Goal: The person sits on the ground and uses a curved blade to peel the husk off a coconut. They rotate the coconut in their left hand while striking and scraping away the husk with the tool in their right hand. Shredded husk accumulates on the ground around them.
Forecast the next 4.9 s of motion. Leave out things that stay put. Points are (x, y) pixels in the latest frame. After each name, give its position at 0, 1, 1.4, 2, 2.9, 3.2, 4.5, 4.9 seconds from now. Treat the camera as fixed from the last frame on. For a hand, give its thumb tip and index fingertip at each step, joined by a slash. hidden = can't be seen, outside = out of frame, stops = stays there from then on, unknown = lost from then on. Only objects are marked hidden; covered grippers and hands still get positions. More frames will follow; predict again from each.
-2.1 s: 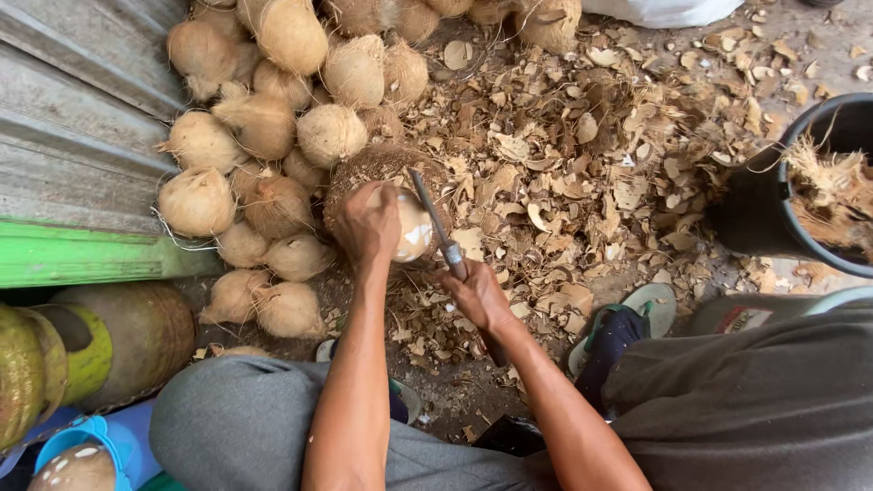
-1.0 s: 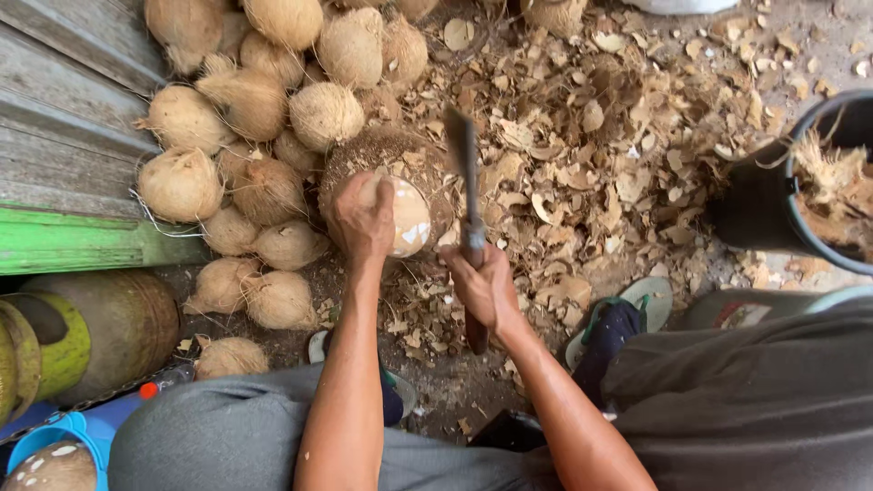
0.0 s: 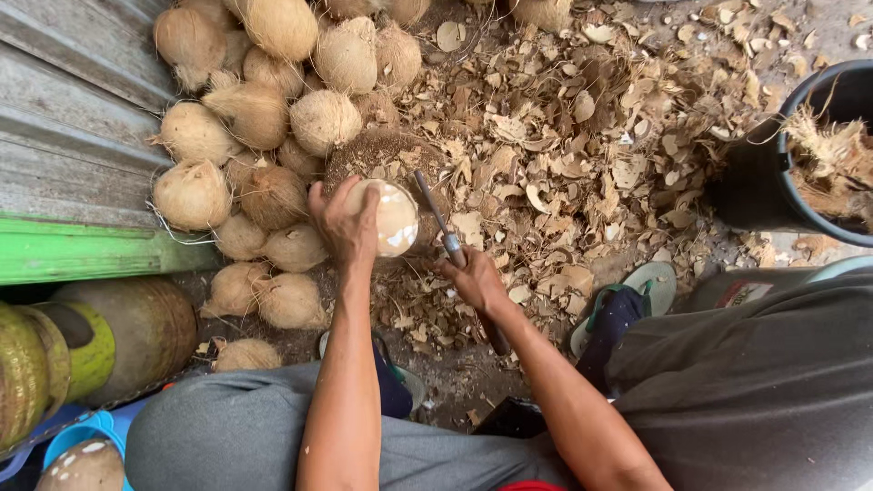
peeled tan coconut with white patches: (382, 218) (385, 233) (382, 240) (381, 239) (369, 251) (373, 257) (372, 252) (370, 229)
machete with dark wooden handle: (452, 244) (449, 251) (451, 249) (456, 243) (410, 275) (421, 274) (435, 273) (440, 237)
left hand: (377, 191)/(356, 182) (380, 202)/(366, 201) (373, 208)/(364, 206) (375, 213)/(360, 208) (333, 224)/(346, 230) (342, 223)/(348, 219) (353, 209)/(342, 214) (351, 206)/(340, 216)
right hand: (443, 273)/(445, 271) (437, 266)/(442, 278) (439, 269)/(438, 282) (439, 269)/(440, 283) (419, 292)/(429, 302) (429, 280)/(434, 295) (421, 276)/(424, 283) (427, 272)/(430, 268)

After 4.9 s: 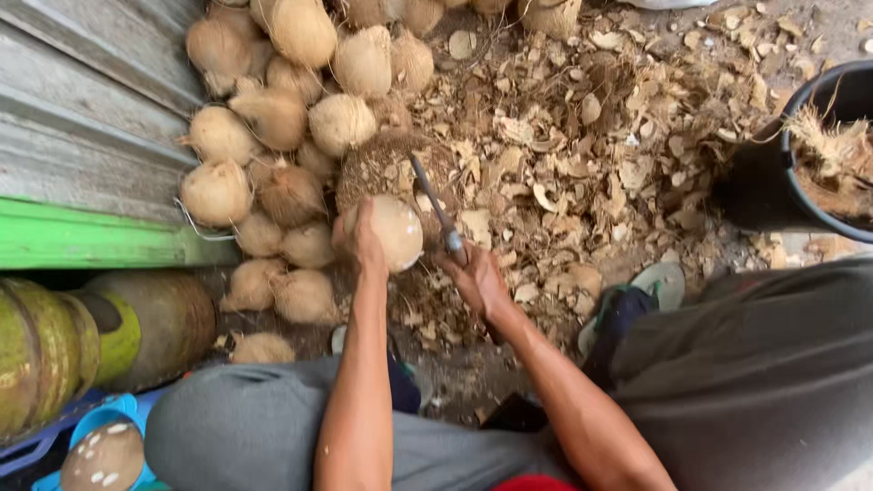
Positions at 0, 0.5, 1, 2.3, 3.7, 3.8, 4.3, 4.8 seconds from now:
peeled tan coconut with white patches: (386, 233) (386, 252) (384, 253) (379, 242) (389, 237) (389, 239) (387, 254) (385, 254)
machete with dark wooden handle: (453, 241) (441, 270) (442, 270) (443, 259) (455, 259) (453, 268) (463, 281) (454, 298)
left hand: (368, 210)/(357, 221) (362, 217)/(360, 215) (366, 225)/(352, 228) (372, 224)/(354, 215) (367, 207)/(373, 208) (368, 207)/(375, 212) (372, 225)/(366, 210) (378, 223)/(357, 214)
right hand: (440, 274)/(442, 271) (438, 280)/(451, 297) (432, 289)/(445, 303) (431, 292)/(437, 288) (447, 271)/(450, 283) (442, 273)/(448, 286) (451, 300)/(465, 308) (448, 298)/(453, 305)

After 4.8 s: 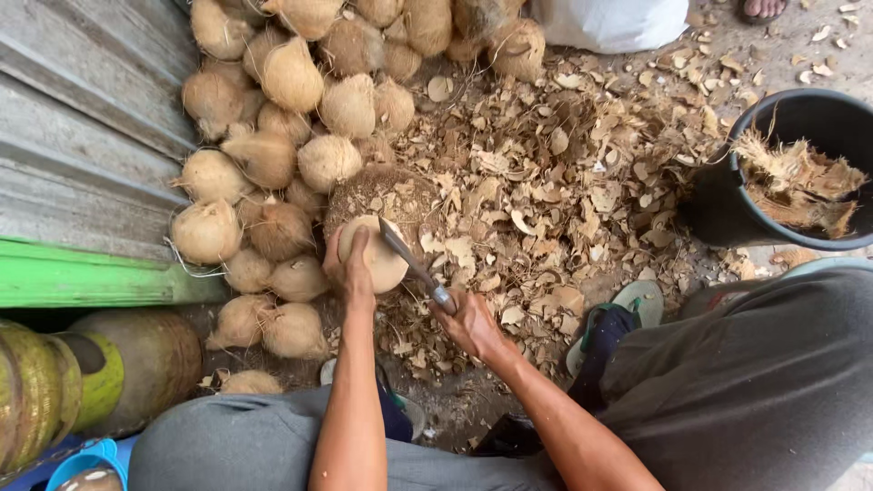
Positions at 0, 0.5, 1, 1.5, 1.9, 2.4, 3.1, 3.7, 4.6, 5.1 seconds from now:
machete with dark wooden handle: (441, 295) (441, 271) (449, 299) (439, 277) (440, 272) (441, 285) (441, 277) (452, 268) (432, 282) (443, 271)
left hand: (364, 222)/(344, 215) (359, 216)/(349, 208) (380, 232)/(348, 226) (375, 209)/(354, 209) (372, 208)/(354, 210) (378, 226)/(344, 215) (381, 216)/(357, 208) (373, 242)/(359, 220) (352, 222)/(362, 223) (351, 220)/(352, 218)
right hand: (435, 295)/(441, 302) (438, 285)/(452, 298) (440, 311)/(451, 324) (431, 285)/(437, 300) (431, 281)/(438, 290) (438, 290)/(448, 296) (430, 283)/(433, 295) (444, 295)/(455, 310) (443, 286)/(429, 287) (434, 281)/(447, 299)

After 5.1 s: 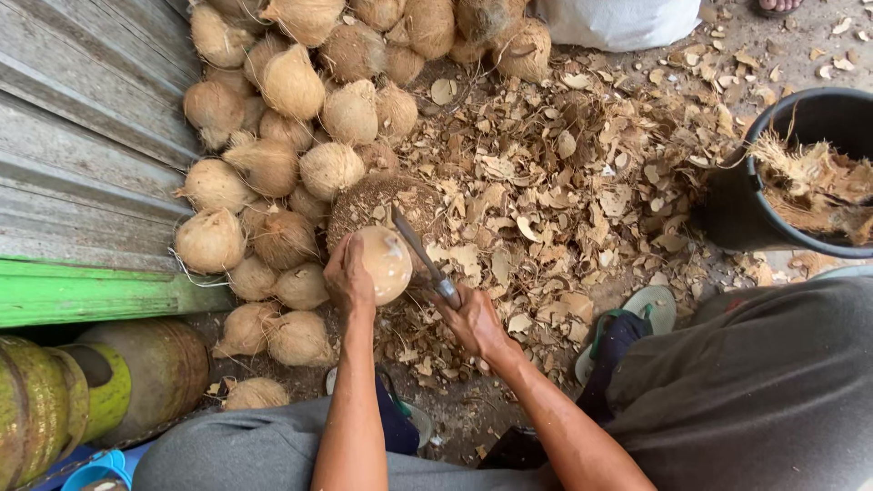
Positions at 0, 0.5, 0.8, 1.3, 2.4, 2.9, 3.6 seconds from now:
left hand: (352, 238)/(353, 235) (367, 244)/(365, 233) (347, 245)/(339, 242) (338, 254)/(343, 246) (347, 245)/(353, 247) (352, 248)/(339, 249) (332, 257)/(331, 261)
right hand: (436, 297)/(449, 315) (432, 296)/(444, 309) (431, 310)/(442, 316) (429, 307)/(436, 304) (431, 300)/(443, 316) (429, 313)/(440, 323) (426, 310)/(439, 324)

